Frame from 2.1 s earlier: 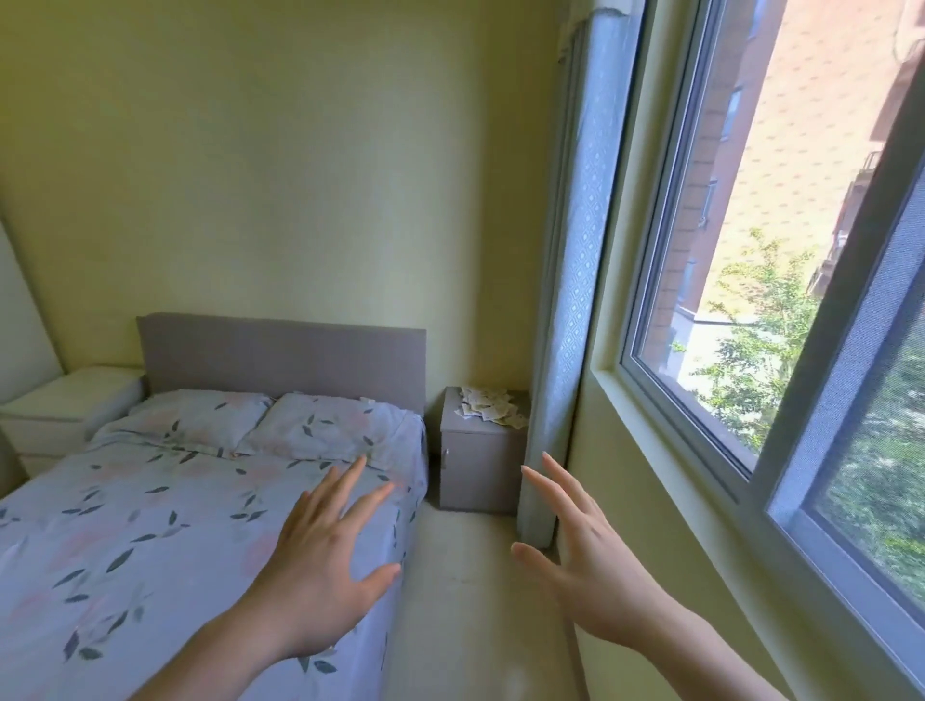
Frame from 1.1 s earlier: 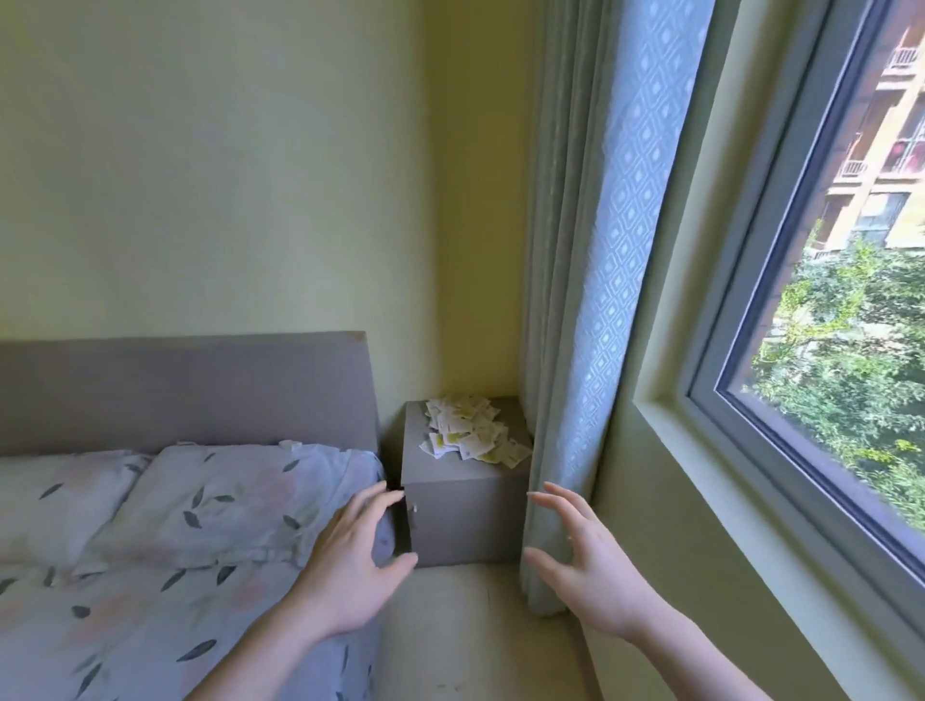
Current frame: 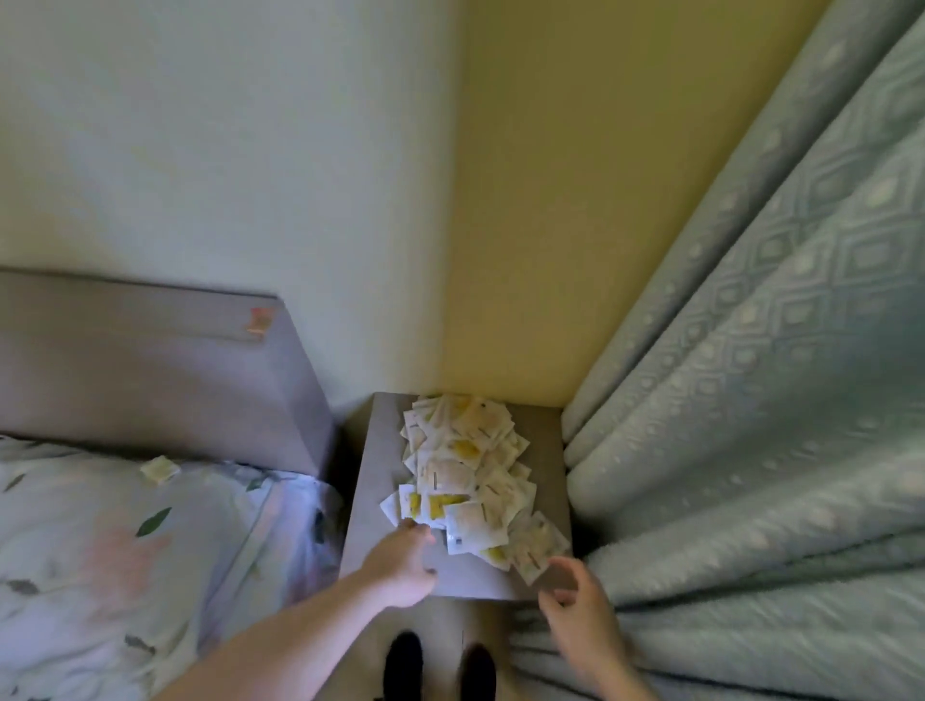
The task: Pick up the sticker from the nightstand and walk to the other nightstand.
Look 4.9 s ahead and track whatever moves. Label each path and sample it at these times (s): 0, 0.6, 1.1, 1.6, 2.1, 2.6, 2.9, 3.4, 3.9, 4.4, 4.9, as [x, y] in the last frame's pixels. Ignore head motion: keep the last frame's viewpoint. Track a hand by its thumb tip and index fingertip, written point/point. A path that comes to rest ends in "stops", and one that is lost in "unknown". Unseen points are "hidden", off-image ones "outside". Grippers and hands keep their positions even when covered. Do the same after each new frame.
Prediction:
bunch of white sticker packets: [474, 526] [486, 514] [467, 505] [484, 486] [506, 492] [519, 496] [527, 495] [497, 504] [309, 690] hidden hidden
bunch of white sticker packets: [536, 546] [533, 539] [531, 541] [506, 538] [524, 546] [547, 548] [547, 550] [553, 531] [434, 613] outside hidden
left hand: [435, 569]/[433, 536] [467, 536]/[469, 496] [457, 513]/[448, 509] [479, 495]/[466, 495] [501, 487]/[480, 479] [517, 499]/[513, 497] [523, 497]/[521, 502] [493, 517]/[484, 500] [325, 690]/[326, 694] outside unknown
right hand: [542, 598]/[548, 566] [522, 550]/[548, 528] [537, 547]/[546, 542] [515, 534]/[513, 539] [530, 544]/[542, 539] [553, 543]/[559, 529] [556, 547]/[555, 532] [555, 529]/[557, 513] [437, 605]/[434, 604] outside unknown

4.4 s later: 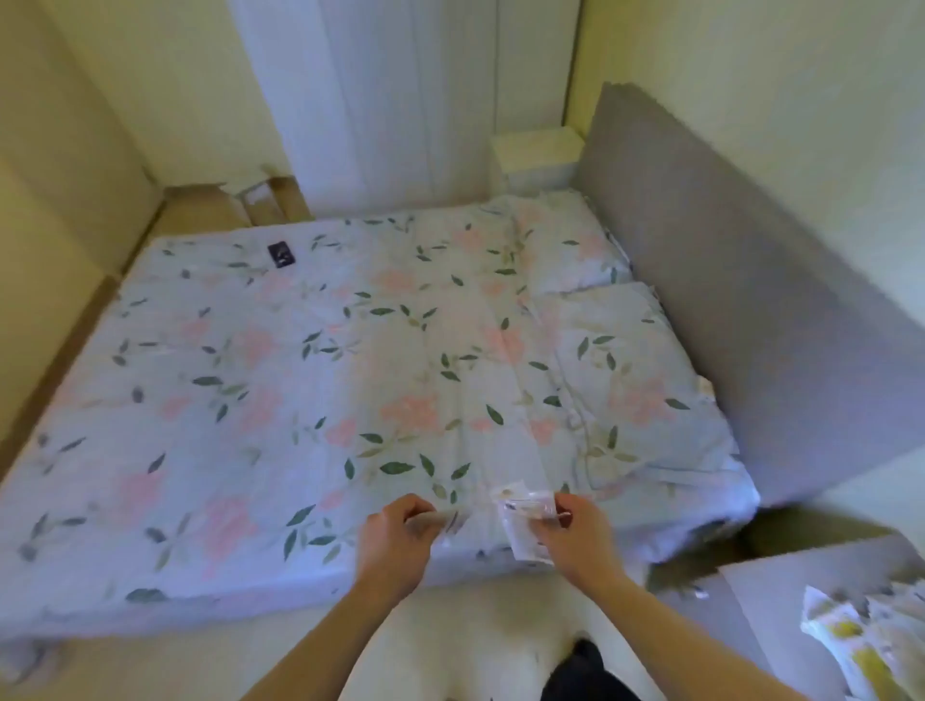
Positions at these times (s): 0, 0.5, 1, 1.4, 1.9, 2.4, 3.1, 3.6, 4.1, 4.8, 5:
bunch of white sticker packets: [438, 519] [93, 532] outside outside outside outside outside outside outside [42, 42] [83, 38]
bunch of white sticker packets: [528, 520] [210, 463] outside outside outside outside outside outside outside [86, 62] [111, 55]
left hand: [443, 524]/[441, 533] [96, 534]/[91, 534] outside outside outside outside outside outside outside [46, 43]/[42, 38] [84, 40]/[84, 35]
right hand: [542, 529]/[547, 535] [223, 461]/[213, 449] outside outside outside outside outside outside outside [88, 59]/[95, 56] [113, 52]/[120, 50]

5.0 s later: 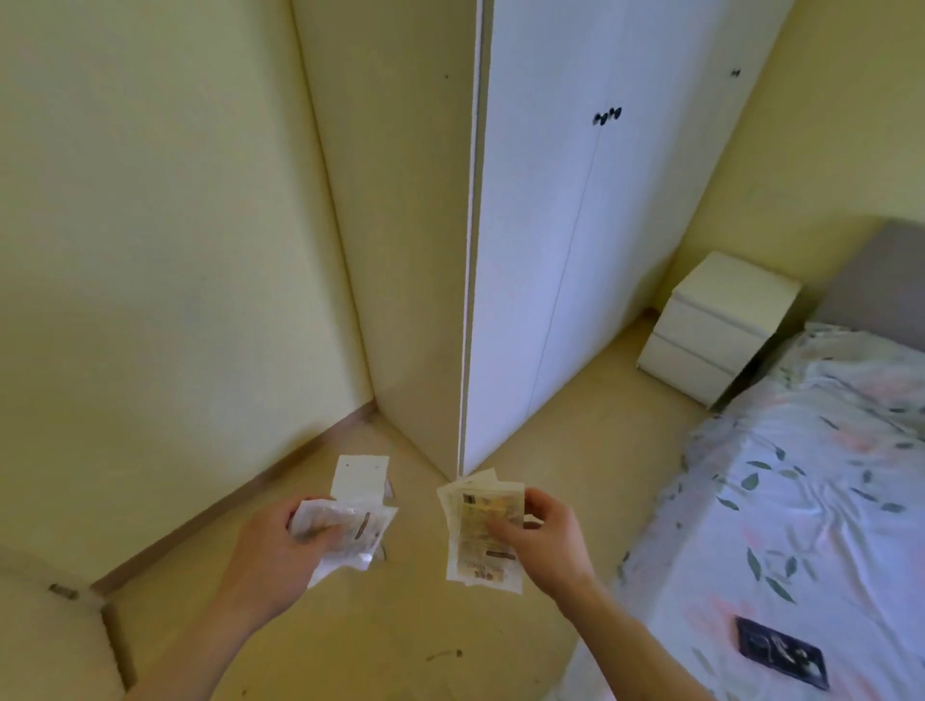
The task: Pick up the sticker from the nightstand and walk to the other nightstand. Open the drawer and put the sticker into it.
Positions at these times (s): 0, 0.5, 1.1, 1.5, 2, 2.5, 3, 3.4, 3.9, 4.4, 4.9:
bunch of white sticker packets: [344, 532] [526, 421] [615, 344] [645, 320] [660, 312] [645, 333] [643, 348] [634, 360] [611, 370] [651, 364] [649, 378]
bunch of white sticker packets: [484, 532] [638, 434] [724, 316] [743, 280] [788, 280] [771, 301] [745, 333] [744, 337] [743, 359] [736, 346] [736, 348]
left hand: [348, 533]/[348, 521] [547, 380]/[551, 368] [651, 280]/[654, 276] [677, 255]/[677, 251] [708, 251]/[701, 251] [693, 277]/[691, 276] [681, 301]/[683, 299] [675, 308]/[672, 307] [662, 316]/[659, 316] [698, 302]/[697, 303] [691, 321]/[684, 326]
right hand: [491, 523]/[496, 502] [640, 430]/[651, 421] [727, 314]/[734, 307] [748, 283]/[753, 274] [790, 278]/[796, 278] [774, 302]/[775, 296] [748, 330]/[750, 332] [746, 334]/[748, 335] [743, 353]/[746, 360] [737, 344]/[735, 343] [740, 345]/[739, 346]

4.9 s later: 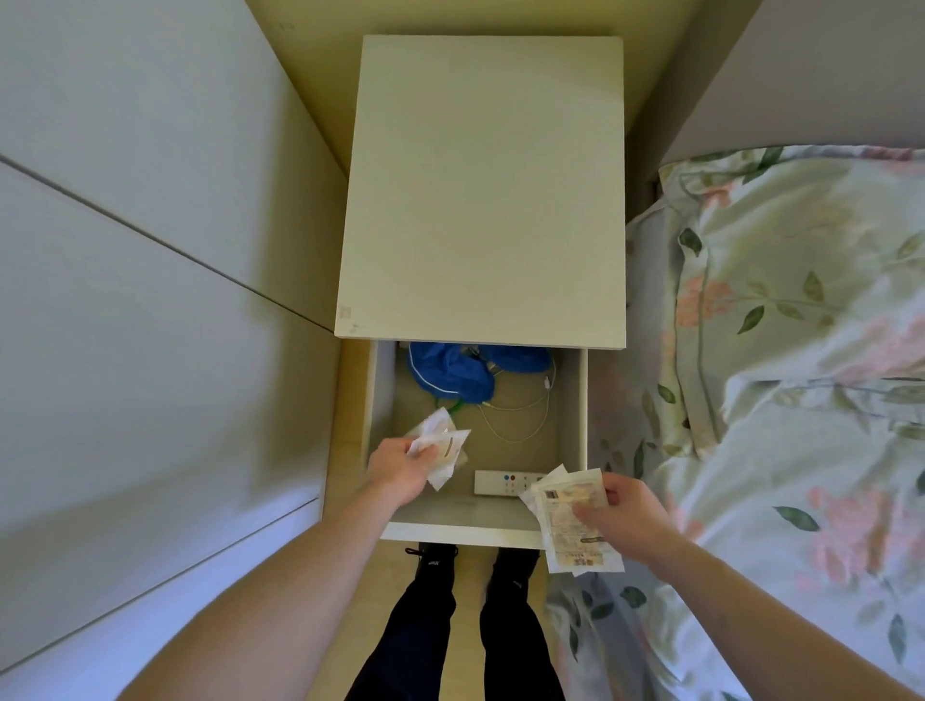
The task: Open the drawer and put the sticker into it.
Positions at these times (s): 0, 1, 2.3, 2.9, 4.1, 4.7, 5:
bunch of white sticker packets: [438, 447] [414, 448] stops
bunch of white sticker packets: [572, 520] [496, 479] [430, 451] [412, 462] [413, 456] [406, 452] [407, 460]
white nightstand drawer: [474, 533] [467, 535] [471, 535] [483, 539] [493, 542] [496, 542] [484, 533]
left hand: [433, 443]/[426, 439] [352, 489]/[340, 449] [354, 493]/[360, 464] [354, 495]/[363, 465] [351, 495]/[361, 462] [354, 493]/[365, 466] [352, 507]/[350, 476]
right hand: [578, 507]/[573, 488] [507, 463]/[508, 452] [446, 437]/[442, 422] [442, 456]/[434, 444] [445, 473]/[446, 471] [421, 466]/[440, 453] [454, 506]/[466, 469]

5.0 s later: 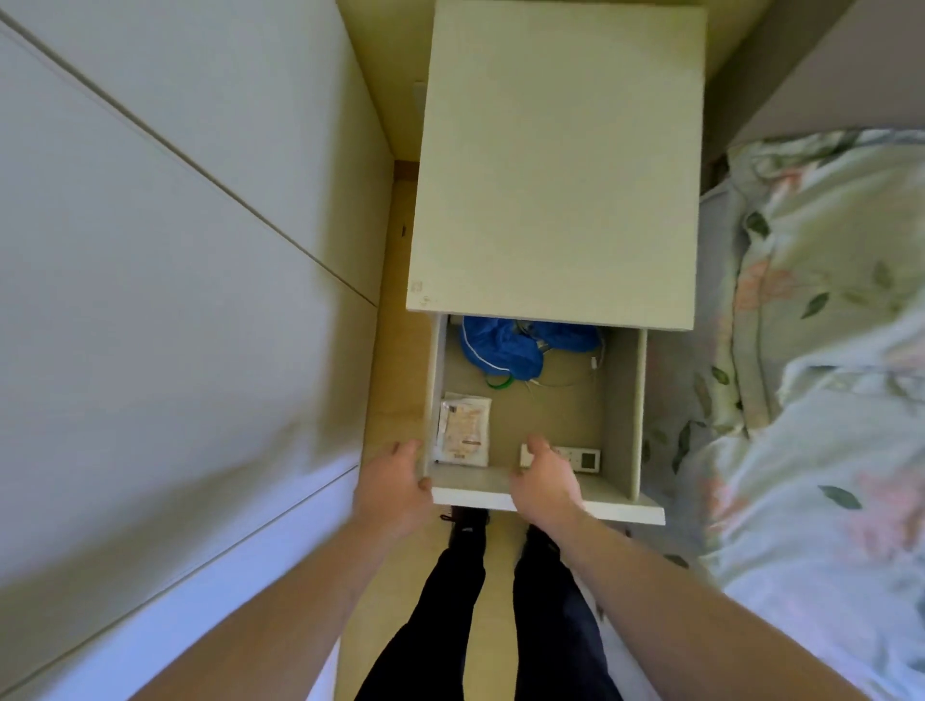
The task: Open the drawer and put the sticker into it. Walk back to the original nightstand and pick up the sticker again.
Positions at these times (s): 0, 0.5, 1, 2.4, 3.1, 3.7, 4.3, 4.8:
left hand: [428, 474]/[422, 445] outside unknown
right hand: [522, 476]/[529, 442] outside unknown

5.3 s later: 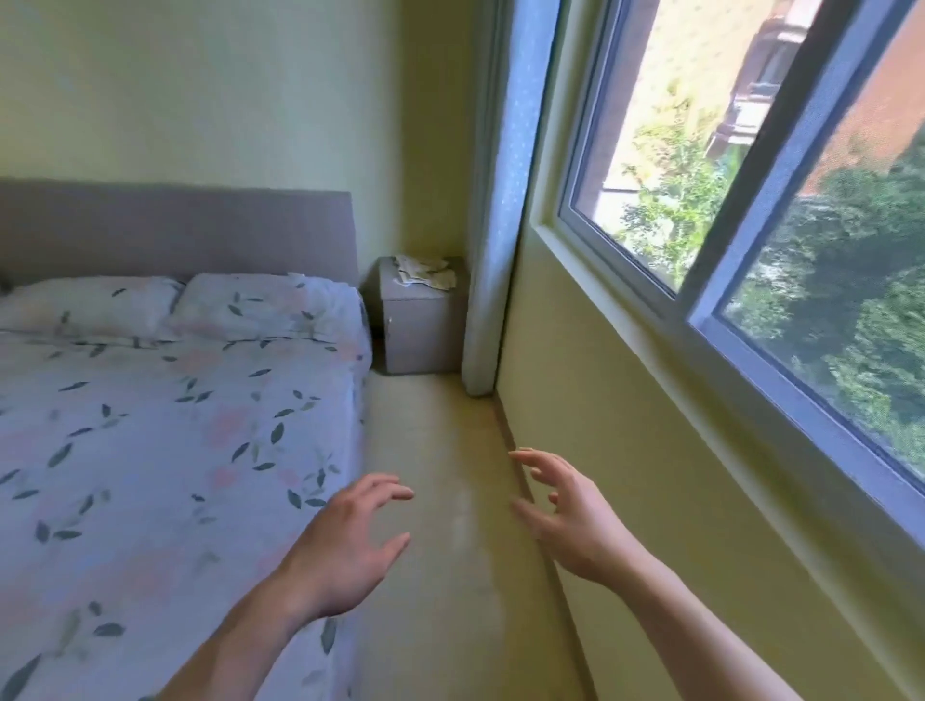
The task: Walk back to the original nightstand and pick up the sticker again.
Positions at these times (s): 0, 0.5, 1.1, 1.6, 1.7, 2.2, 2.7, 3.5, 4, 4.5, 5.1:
left hand: [406, 526]/[411, 489] [357, 338]/[358, 321] [400, 248]/[402, 240] [383, 225]/[383, 219] [384, 223]/[386, 219] [411, 230]/[411, 227] [409, 251]/[409, 251] [415, 271]/[414, 271] [408, 267]/[409, 265] [413, 271]/[411, 273] [419, 268]/[409, 277]
right hand: [505, 497]/[503, 453] [439, 328]/[435, 307] [450, 258]/[450, 248] [428, 229]/[427, 224] [433, 229]/[433, 226] [445, 238]/[447, 238] [446, 261]/[451, 262] [454, 277]/[454, 275] [453, 269]/[452, 269] [444, 278]/[453, 276] [444, 276]/[448, 276]

